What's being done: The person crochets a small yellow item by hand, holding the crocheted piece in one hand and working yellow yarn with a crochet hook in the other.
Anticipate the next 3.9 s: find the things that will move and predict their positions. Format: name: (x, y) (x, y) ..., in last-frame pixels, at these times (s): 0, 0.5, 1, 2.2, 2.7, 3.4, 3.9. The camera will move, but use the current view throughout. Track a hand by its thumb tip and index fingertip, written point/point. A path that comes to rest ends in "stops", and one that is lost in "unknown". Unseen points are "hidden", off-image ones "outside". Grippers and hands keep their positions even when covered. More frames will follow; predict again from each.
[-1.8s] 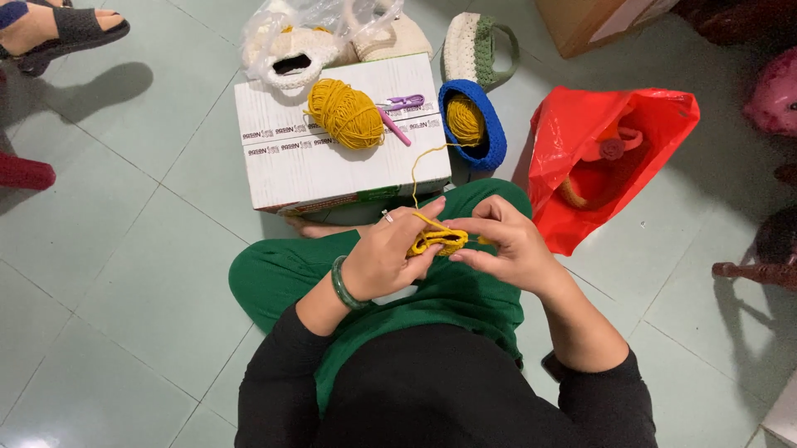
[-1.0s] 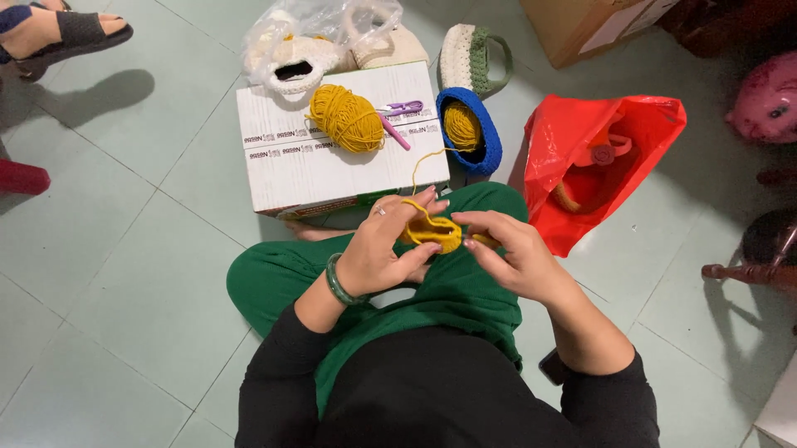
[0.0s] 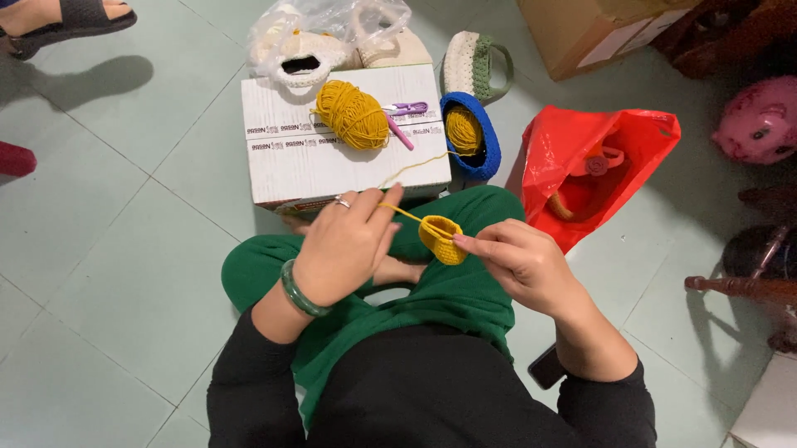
small yellow crocheted piece: (442, 239) (443, 210) (452, 216) (455, 220) (444, 234) (446, 247) (449, 252)
yellow-handled crochet hook: (457, 239) hidden hidden (470, 244) (472, 246) (472, 249) (466, 250)
left hand: (397, 224)/(394, 198) (454, 229)/(460, 189) (457, 242)/(448, 173) (455, 236)/(455, 181) (459, 249)/(467, 191) (459, 257)/(479, 193) (457, 258)/(492, 202)
right hand: (481, 245)/(462, 241) (474, 241)/(465, 232) (469, 247)/(466, 227) (478, 248)/(478, 234) (477, 253)/(472, 245) (483, 254)/(469, 243) (479, 253)/(463, 239)

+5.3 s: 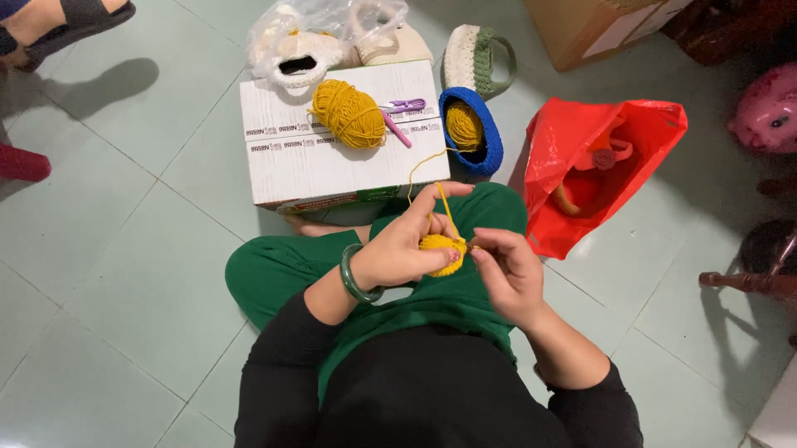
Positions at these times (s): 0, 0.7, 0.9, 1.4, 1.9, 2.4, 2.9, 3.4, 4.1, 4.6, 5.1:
small yellow crocheted piece: (442, 254) (424, 266) (422, 270) (424, 269) (423, 270) (425, 272) (437, 265) (440, 259) (439, 257) (437, 258) (437, 250)
yellow-handled crochet hook: (473, 246) (462, 255) (459, 259) (459, 259) (461, 261) (460, 262) (454, 254) (455, 251) stops
left hand: (454, 254)/(468, 185) (431, 269)/(464, 211) (429, 272)/(463, 215) (430, 277)/(465, 221) (429, 278)/(464, 220) (430, 282)/(465, 225) (442, 274)/(471, 221) (436, 264)/(472, 222) (434, 260)/(468, 214) (435, 257)/(465, 212) (444, 258)/(462, 205)
right hand: (473, 253)/(476, 229) (474, 258)/(461, 253) (474, 262)/(460, 257) (472, 261)/(461, 256) (477, 264)/(465, 258) (475, 264)/(463, 260) (472, 260)/(456, 253) (466, 249)/(470, 245) (465, 251)/(466, 242) (464, 247)/(458, 242) (474, 254)/(458, 249)

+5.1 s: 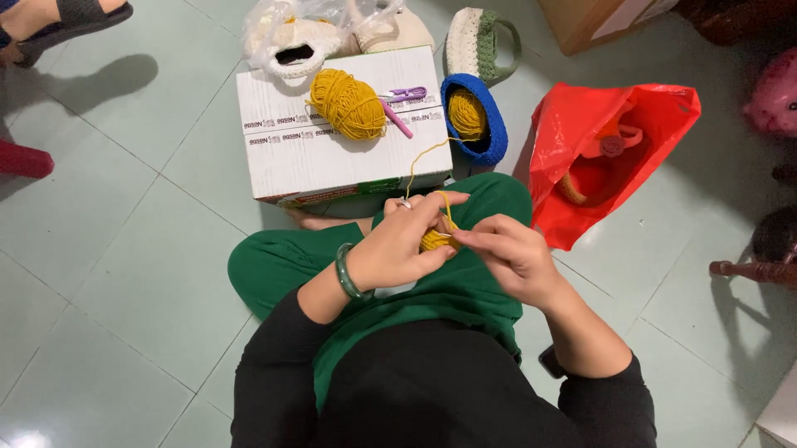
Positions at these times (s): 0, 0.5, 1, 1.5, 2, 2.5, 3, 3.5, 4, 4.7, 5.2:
small yellow crocheted piece: (438, 240) (441, 240) (443, 218) (444, 222) (448, 233) (445, 257) (450, 231) (450, 231) (453, 218) (439, 241) (445, 231)
yellow-handled crochet hook: (458, 238) (481, 247) (483, 239) (473, 231) (472, 231) (486, 255) (486, 241) (486, 237) (472, 225) (463, 239) (464, 237)
left hand: (445, 249)/(463, 194) (448, 255)/(472, 206) (451, 231)/(466, 195) (458, 227)/(464, 176) (452, 244)/(459, 185) (446, 263)/(473, 216) (456, 245)/(469, 207) (459, 246)/(470, 202) (464, 233)/(460, 185) (441, 244)/(463, 209) (457, 246)/(457, 227)
right hand: (476, 244)/(460, 239) (493, 247)/(461, 244) (494, 245)/(458, 228) (488, 244)/(458, 224) (479, 239)/(466, 227) (499, 253)/(471, 258) (498, 247)/(469, 237) (494, 246)/(468, 238) (476, 235)/(472, 219) (492, 248)/(464, 237) (484, 249)/(463, 235)

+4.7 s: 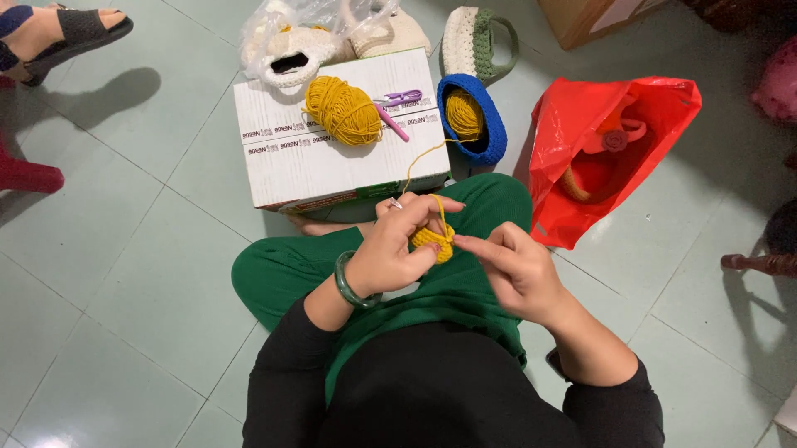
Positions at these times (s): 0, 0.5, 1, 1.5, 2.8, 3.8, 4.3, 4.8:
small yellow crocheted piece: (433, 243) (439, 233) (432, 249) (430, 256) (453, 228) (449, 234) (457, 249) (448, 240)
yellow-handled crochet hook: (458, 240) (460, 238) (477, 249) (477, 254) (475, 246) (467, 236) stops
left hand: (436, 246)/(456, 210) (451, 247)/(450, 228) (440, 257)/(458, 214) (434, 261)/(463, 227) (456, 244)/(452, 184) (422, 236)/(450, 198) (428, 262)/(413, 228) (458, 251)/(458, 203)
right hand: (488, 248)/(459, 238) (481, 249)/(459, 236) (487, 252)/(459, 243) (491, 256)/(463, 250) (478, 252)/(472, 222) (483, 248)/(463, 232) (492, 245)/(469, 230) (482, 244)/(462, 230)

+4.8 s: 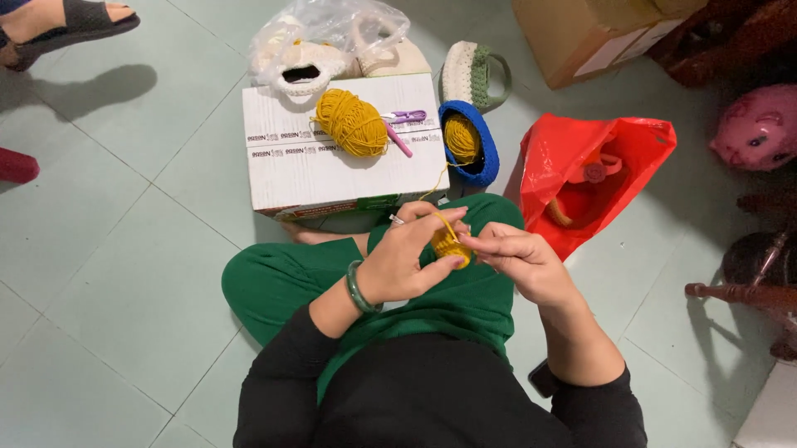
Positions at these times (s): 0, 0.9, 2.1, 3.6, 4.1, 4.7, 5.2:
small yellow crocheted piece: (452, 249) (446, 260) (448, 264) (416, 277) (437, 274) (451, 251) (458, 246)
yellow-handled crochet hook: (468, 244) (467, 243) (473, 253) (470, 268) (463, 261) (482, 250) (487, 243)
left hand: (462, 259)/(466, 213) (464, 263)/(463, 201) (462, 265)/(467, 215) (425, 281)/(456, 238) (440, 273)/(466, 230) (460, 262)/(474, 218) (454, 261)/(469, 227)
right hand: (483, 255)/(465, 241) (470, 254)/(462, 237) (480, 257)/(495, 225) (482, 266)/(472, 266) (473, 263)/(463, 262) (457, 271)/(467, 242) (458, 264)/(468, 248)

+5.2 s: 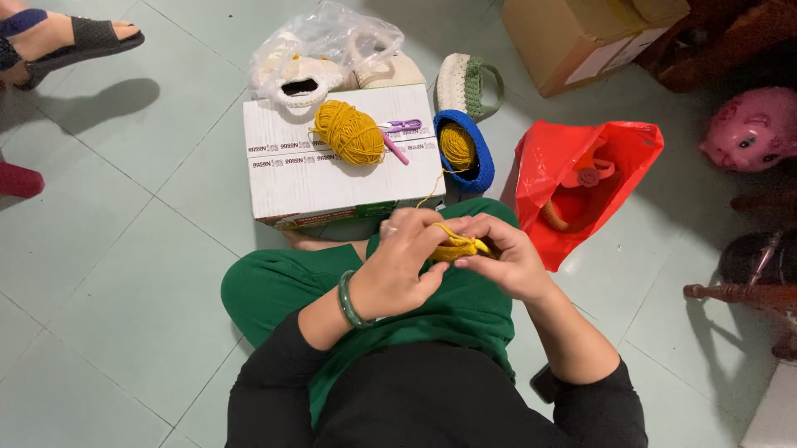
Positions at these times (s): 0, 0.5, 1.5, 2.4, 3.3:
small yellow crocheted piece: (452, 249) (448, 250) (434, 229) (429, 226) (421, 251)
yellow-handled crochet hook: (481, 246) (475, 247) (472, 225) (461, 225) (447, 241)
left hand: (449, 264)/(463, 229) (439, 257)/(460, 222) (415, 237)/(409, 175) (434, 243)/(424, 203) (424, 257)/(441, 226)
right hand: (453, 267)/(462, 251) (442, 258)/(448, 242) (443, 246)/(454, 226) (439, 245)/(440, 229) (457, 250)/(445, 243)

